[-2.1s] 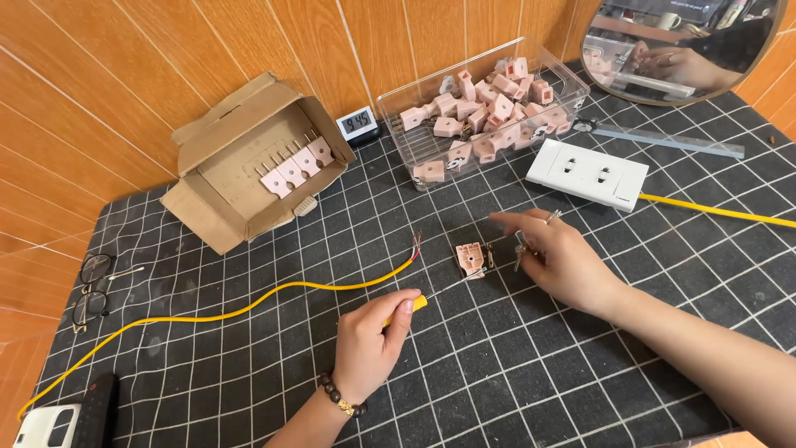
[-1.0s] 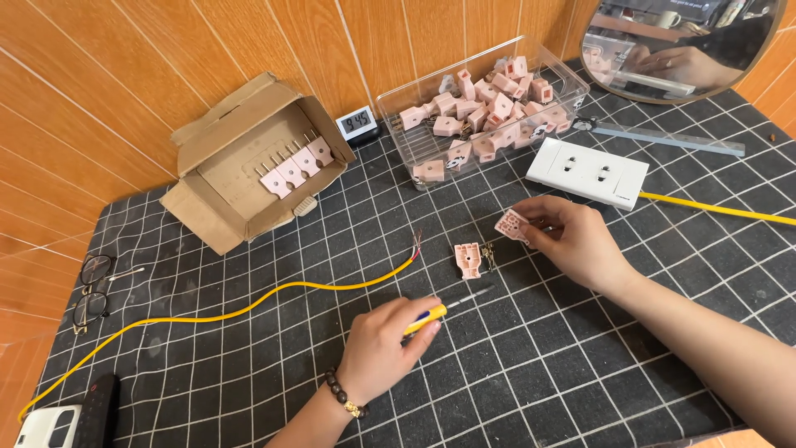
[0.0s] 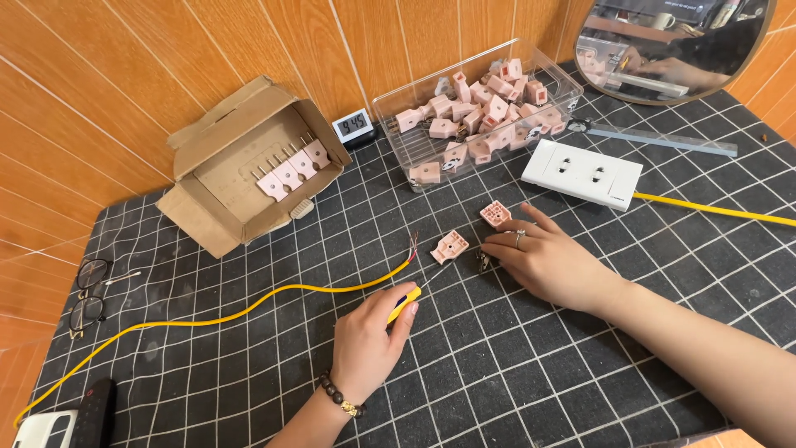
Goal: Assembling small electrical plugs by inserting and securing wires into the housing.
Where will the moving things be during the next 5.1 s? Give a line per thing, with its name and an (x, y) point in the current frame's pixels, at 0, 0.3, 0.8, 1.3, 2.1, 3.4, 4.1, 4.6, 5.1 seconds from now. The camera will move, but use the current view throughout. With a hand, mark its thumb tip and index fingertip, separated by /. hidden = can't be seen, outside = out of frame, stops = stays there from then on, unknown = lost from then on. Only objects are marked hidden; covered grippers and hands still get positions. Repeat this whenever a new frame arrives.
small metal plug terminal: (485, 258) hidden hidden hidden hidden (482, 280) (492, 255) (494, 255) (494, 262)
left hand: (412, 306)/(412, 287) (413, 307)/(413, 287) (416, 308)/(416, 289) (415, 310)/(416, 289) (417, 312)/(418, 291) (415, 312)/(416, 292) (418, 321)/(419, 293) (411, 316)/(423, 301) (410, 321)/(426, 312)
right hand: (500, 266)/(484, 249) (498, 268)/(502, 262) (495, 274)/(491, 264) (497, 266)/(504, 261) (489, 288)/(484, 281) (492, 288)/(485, 276) (496, 265)/(487, 258) (502, 261)/(490, 258) (500, 268)/(490, 265)

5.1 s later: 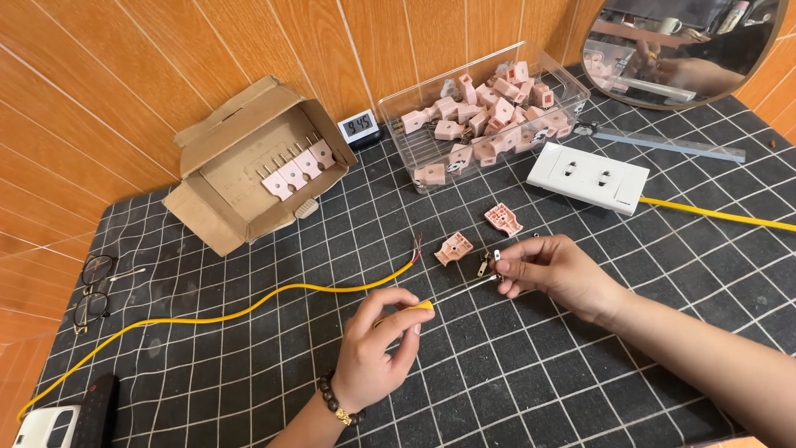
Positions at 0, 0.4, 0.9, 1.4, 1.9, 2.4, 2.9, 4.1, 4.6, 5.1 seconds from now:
yellow cable with stripped end: (244, 311) (244, 311) (244, 311) (244, 311) (244, 311) (244, 311) (244, 311) (244, 311) (240, 314) (245, 347)
left hand: (413, 321)/(430, 313) (410, 314)/(423, 307) (409, 313)/(421, 306) (423, 319)/(422, 295) (418, 314)/(424, 295) (412, 313)/(420, 295) (408, 310)/(422, 301) (426, 313)/(422, 297) (418, 305)/(403, 282) (408, 311)/(411, 278)

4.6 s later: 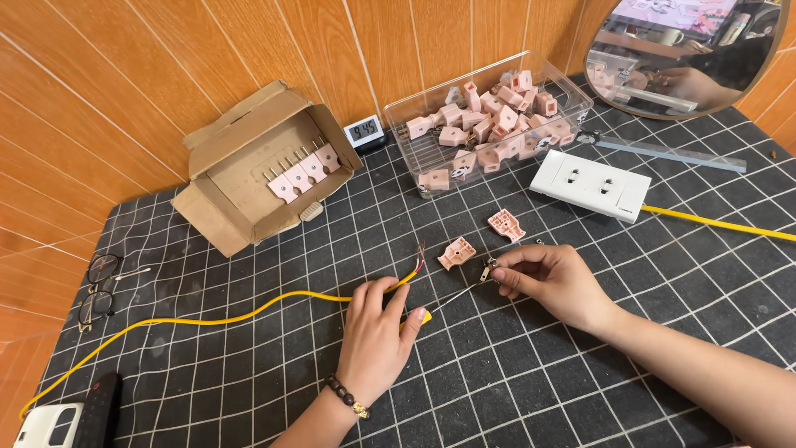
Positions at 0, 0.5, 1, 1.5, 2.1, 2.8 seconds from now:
yellow cable with stripped end: (245, 315) (250, 347) (260, 346) (261, 347) (261, 346) (257, 361)
small metal plug terminal: (493, 270) (494, 267) (484, 299) (482, 307) (482, 305) (466, 348)
left hand: (421, 309)/(406, 286) (411, 315)/(414, 282) (429, 333)/(454, 314) (430, 338)/(457, 321) (428, 341)/(456, 322) (465, 353)/(461, 346)
right hand: (497, 277)/(493, 272) (501, 274)/(491, 272) (490, 301)/(481, 295) (487, 310)/(477, 304) (489, 305)/(479, 301) (469, 355)/(461, 349)

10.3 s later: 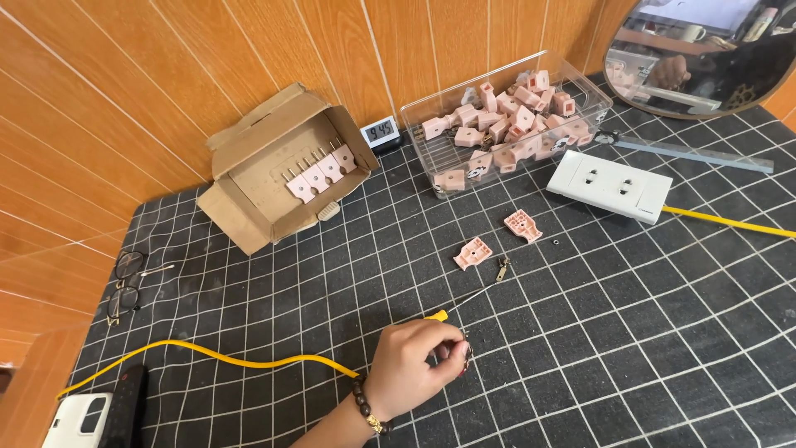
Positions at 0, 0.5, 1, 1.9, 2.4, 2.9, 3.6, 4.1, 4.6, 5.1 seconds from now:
yellow-handled screwdriver: (439, 316) hidden hidden (435, 303) (404, 303) (408, 306) (412, 303) (414, 307) stops
yellow cable with stripped end: (270, 365) (270, 361) (277, 353) (277, 354) (275, 343) (278, 342) (279, 340) (277, 341) (273, 344) (272, 346)
small metal plug terminal: (468, 351) (455, 320) (466, 312) (483, 280) stops
left hand: (464, 341)/(461, 349) (453, 328)/(453, 327) (449, 329)/(458, 310) (423, 316)/(430, 299) (404, 307)/(407, 295) (409, 307)/(413, 301) (413, 315)/(418, 302) (411, 317)/(412, 289) (414, 326)/(413, 296) (411, 317)/(422, 311)
right hand: outside (461, 333)/(441, 321) (470, 317)/(462, 313) (488, 286)/(476, 284) (489, 273)/(481, 274) (486, 277)/(481, 276) stops

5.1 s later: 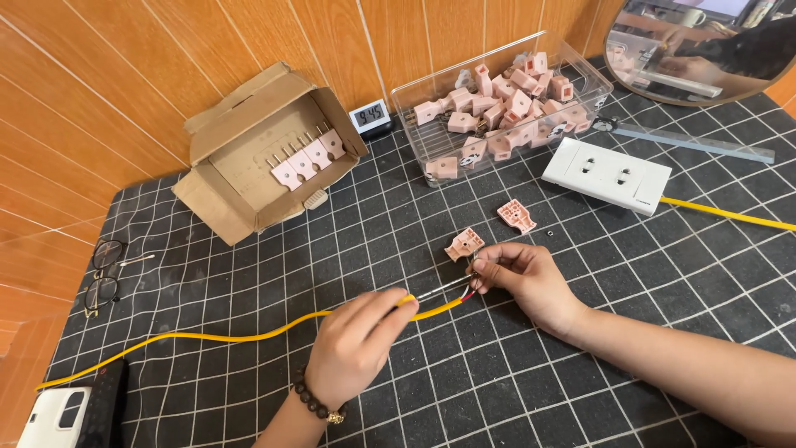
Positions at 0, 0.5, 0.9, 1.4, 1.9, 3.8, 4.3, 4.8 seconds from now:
yellow-handled screwdriver: (405, 300) (417, 344) stops
small metal plug terminal: (473, 268) (474, 273) (464, 257) (466, 258) (464, 258) stops
left hand: (401, 308)/(413, 301) (438, 324)/(429, 313) (432, 317)/(427, 312) stops

